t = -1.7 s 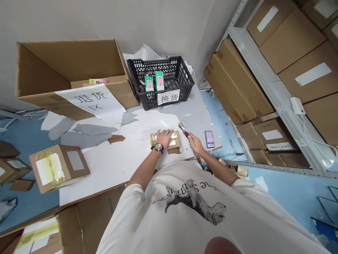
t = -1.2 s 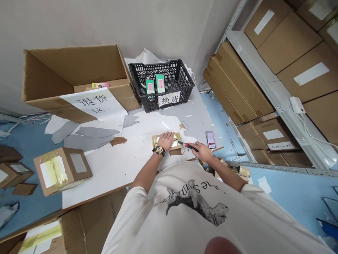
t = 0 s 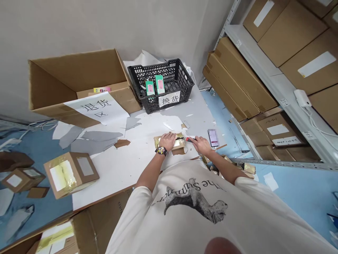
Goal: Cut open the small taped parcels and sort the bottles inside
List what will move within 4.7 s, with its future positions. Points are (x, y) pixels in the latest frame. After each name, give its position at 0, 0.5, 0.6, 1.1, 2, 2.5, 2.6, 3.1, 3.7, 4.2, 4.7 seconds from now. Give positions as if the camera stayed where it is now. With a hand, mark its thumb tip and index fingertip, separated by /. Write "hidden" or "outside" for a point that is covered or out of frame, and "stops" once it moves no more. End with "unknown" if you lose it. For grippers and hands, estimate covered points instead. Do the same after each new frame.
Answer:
red and black utility knife: (189, 140) (197, 139) (196, 140) (190, 139) (193, 143) (156, 144) (149, 149) (148, 152) (147, 160) (134, 170) (148, 165)
left hand: (176, 138)/(178, 134) (177, 143)/(178, 138) (179, 147)/(179, 141) (182, 147)/(178, 141) (182, 148)/(179, 139) (163, 144)/(160, 141) (152, 147)/(150, 144) (149, 152)/(152, 148) (152, 158)/(154, 156) (134, 168)/(135, 164) (153, 167)/(152, 158)
right hand: (192, 144)/(189, 138) (201, 143)/(197, 140) (201, 142)/(196, 141) (191, 138)/(190, 139) (195, 142)/(197, 145) (172, 149)/(169, 151) (169, 147)/(166, 142) (168, 149)/(166, 147) (170, 151)/(165, 149) (168, 146)/(166, 144) (165, 145)/(160, 139)

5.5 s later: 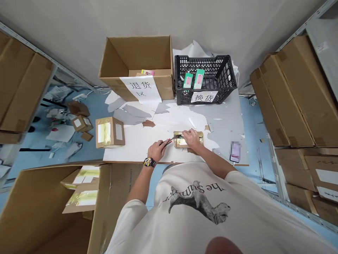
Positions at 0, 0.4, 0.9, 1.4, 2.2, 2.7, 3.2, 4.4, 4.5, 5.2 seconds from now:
red and black utility knife: (168, 142) (152, 139) (154, 141) stops
left hand: (165, 147)/(168, 140) (151, 144)/(149, 138) (175, 139)/(176, 138) (183, 143)/(187, 135) (180, 144)/(179, 144) (177, 146)/(181, 146) (178, 147)/(177, 134) (177, 147)/(179, 136) (177, 148)/(178, 138) (180, 149)/(178, 145)
right hand: (182, 136)/(181, 135) (185, 139)/(185, 138) (198, 140)/(199, 132) (191, 144)/(190, 138) (189, 145)/(188, 144) (197, 144)/(194, 143) (195, 141)/(194, 137) (190, 142)/(190, 135) (191, 142)/(190, 135) (189, 142)/(190, 131)

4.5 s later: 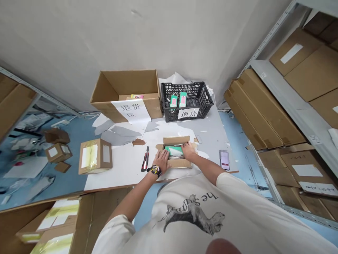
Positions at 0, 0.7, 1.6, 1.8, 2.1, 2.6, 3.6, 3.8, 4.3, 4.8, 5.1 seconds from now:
small oblong taped parcel: (177, 152) (176, 150) (171, 153) (172, 152) (172, 152) (167, 138) (163, 155) stops
green and white product box: (174, 151) (177, 147) (177, 145) (178, 144) (175, 141) (169, 155) (167, 178) (166, 178) (166, 180) (165, 182) (162, 184)
left hand: (170, 162)/(170, 152) (173, 163)/(170, 159) (172, 155)/(170, 144) (175, 165)/(175, 156) (170, 159)/(174, 156) (168, 145)/(171, 140) (171, 173)/(169, 156) (175, 171)/(169, 155) (167, 162)/(164, 160) (174, 175)/(171, 171) (174, 173)/(168, 168)
right hand: (183, 155)/(182, 148) (181, 155)/(181, 144) (186, 147)/(185, 135) (187, 145)/(187, 132) (187, 139)/(190, 126) (189, 150)/(192, 136) (176, 160)/(174, 155) (178, 155)/(178, 153) (176, 169)/(175, 163) (180, 163)/(176, 163) (178, 166)/(175, 162)

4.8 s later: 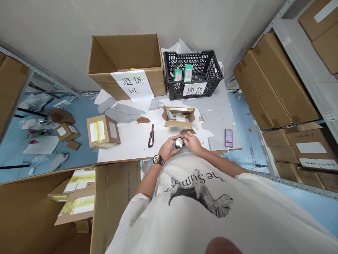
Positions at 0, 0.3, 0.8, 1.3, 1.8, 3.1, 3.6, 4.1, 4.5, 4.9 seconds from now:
white bottle with silver cap: (179, 143) (178, 143) (179, 142) (178, 142) (178, 142) (184, 117) (185, 114) (186, 111) (186, 111) (186, 119)
left hand: (179, 149)/(176, 145) (179, 148)/(173, 144) (179, 147)/(177, 136) (179, 148)/(177, 136) (179, 147)/(177, 135) (176, 122)/(187, 123) (178, 122)/(178, 115) (182, 122)/(177, 112) (184, 123)/(179, 113) (180, 133)/(177, 123)
right hand: (185, 139)/(181, 139) (183, 142)/(180, 138) (183, 144)/(180, 140) (183, 144)/(179, 139) (181, 142)/(175, 140) (191, 107)/(188, 105) (190, 106)/(187, 103) (190, 105)/(189, 101) (190, 105)/(189, 101) (189, 117)/(192, 101)

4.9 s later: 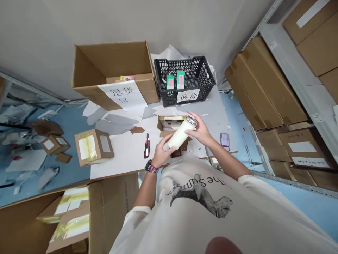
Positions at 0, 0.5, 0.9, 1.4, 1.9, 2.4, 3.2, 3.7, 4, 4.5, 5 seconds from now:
green and white product box: hidden (175, 153) (174, 152) (177, 151) (178, 150) (177, 151) (175, 151) (191, 86) (188, 77) (190, 84) (193, 85)
white bottle with silver cap: (182, 133) (180, 147) (177, 154) (178, 153) hidden hidden hidden hidden hidden hidden hidden
left hand: (177, 148)/(173, 136) (175, 159)/(172, 152) (175, 159)/(172, 152) (176, 159)/(172, 150) (176, 155)/(173, 148) (175, 156)/(174, 151) (175, 153)/(172, 145) (192, 92)/(188, 81) (192, 80)/(187, 71) (166, 108)/(166, 105) (156, 124)/(155, 121)
right hand: (184, 133)/(187, 115) (183, 151)/(179, 136) (180, 157)/(170, 154) (183, 153)/(174, 153) (182, 154)/(179, 140) (181, 156)/(176, 150) (177, 158)/(171, 146) (190, 95)/(188, 76) (189, 83)/(185, 69) (187, 90)/(188, 81) (186, 91)/(186, 87)

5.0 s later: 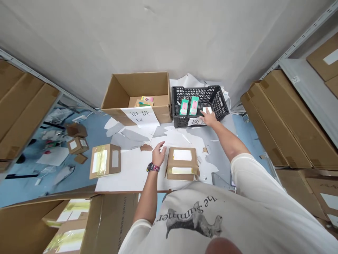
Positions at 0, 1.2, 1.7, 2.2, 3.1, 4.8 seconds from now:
small oblong taped parcel: (182, 163) (184, 156) (224, 179) outside hidden hidden
cube-shaped taped parcel: (105, 160) (105, 160) (105, 160) (105, 160) (105, 160) (184, 163)
left hand: (165, 146)/(165, 142) (168, 150)/(173, 152) (208, 166)/(208, 170) (286, 216)/(275, 212) unknown

